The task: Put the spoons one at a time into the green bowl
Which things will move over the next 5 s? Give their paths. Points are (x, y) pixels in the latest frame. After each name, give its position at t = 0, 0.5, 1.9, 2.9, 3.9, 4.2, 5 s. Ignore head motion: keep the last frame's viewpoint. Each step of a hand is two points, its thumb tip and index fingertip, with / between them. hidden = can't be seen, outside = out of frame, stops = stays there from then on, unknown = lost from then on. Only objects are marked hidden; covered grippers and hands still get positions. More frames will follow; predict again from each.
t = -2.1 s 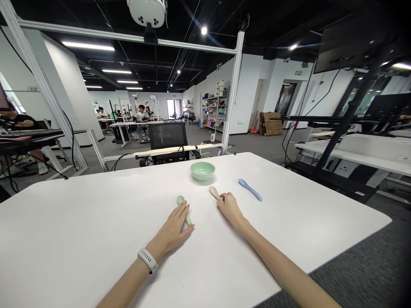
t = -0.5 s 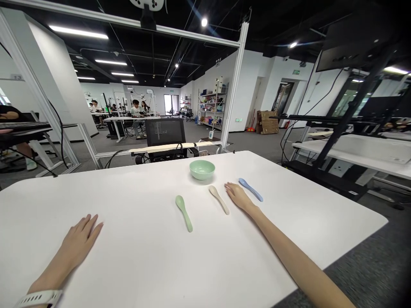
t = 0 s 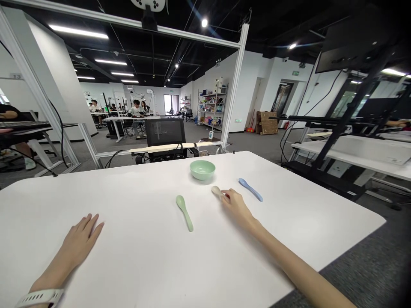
beige spoon: (220, 196) (204, 169) (207, 173) (212, 172) (219, 201) stops
green spoon: (185, 212) (185, 212) (185, 212) (185, 212) (185, 212) (186, 214) (219, 182)
blue spoon: (251, 189) (251, 189) (251, 189) (251, 189) (240, 185) (183, 202) (182, 213)
left hand: (98, 227)/(96, 218) (98, 228)/(98, 218) (100, 228)/(100, 218) (100, 227)/(98, 217) (133, 212)/(137, 209) (182, 205)/(183, 218) (178, 205)/(179, 216)
right hand: (223, 195)/(219, 197) (209, 166)/(208, 170) (227, 186)/(223, 184) (212, 172)/(213, 169) (240, 188)/(238, 189) (188, 209)/(184, 205) (221, 189)/(218, 182)

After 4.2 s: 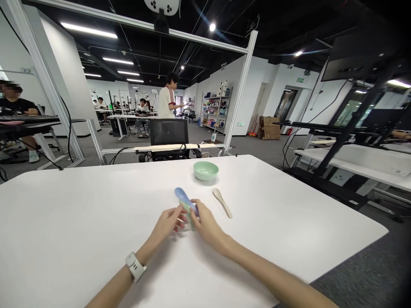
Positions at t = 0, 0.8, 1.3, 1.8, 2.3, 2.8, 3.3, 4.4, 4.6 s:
green spoon: (189, 213) (221, 183) (252, 191) stops
blue spoon: (187, 201) (185, 212) (187, 212) stops
left hand: (187, 204)/(186, 216) (181, 203)/(182, 215) (181, 203)/(181, 210) (182, 202)/(181, 210) (183, 203)/(181, 212) (182, 204)/(182, 210) (182, 204)/(183, 210) (193, 217)/(185, 232) (193, 221)/(185, 232)
right hand: (192, 208)/(188, 204) (224, 190)/(222, 183) (254, 194)/(252, 190) (253, 193)/(250, 192) (251, 192)/(250, 192) (252, 192)/(250, 192) (252, 193)/(250, 192) (258, 193)/(252, 191) (260, 195)/(254, 191)

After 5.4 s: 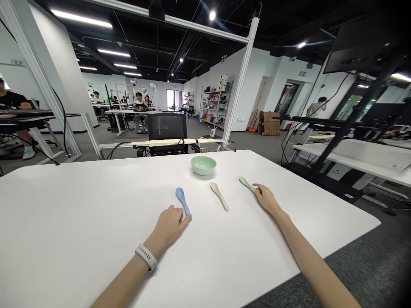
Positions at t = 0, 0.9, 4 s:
beige spoon: (219, 196) (219, 196) (205, 165)
left hand: (189, 215)/(181, 225) (189, 214)/(181, 224) (97, 218)/(94, 208)
right hand: (257, 189)/(251, 185) (257, 188)/(251, 186) (210, 163)/(208, 166)

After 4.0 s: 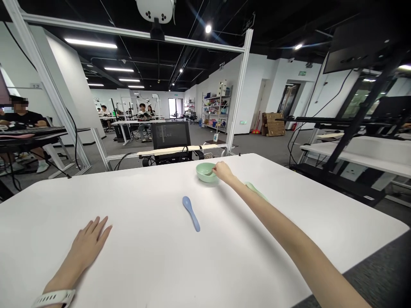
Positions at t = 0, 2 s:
green spoon: (254, 190) (213, 173)

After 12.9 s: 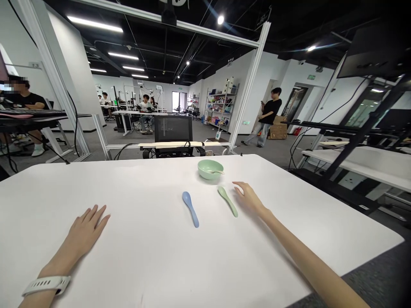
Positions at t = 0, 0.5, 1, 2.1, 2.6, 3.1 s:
beige spoon: (215, 172) (215, 172) (214, 171) (251, 192) (253, 191) (250, 189)
right hand: (236, 187)/(231, 183) (236, 192)/(232, 189) (217, 168)/(217, 170) (254, 191)/(253, 196) (253, 189)/(253, 195) (248, 190)/(248, 187)

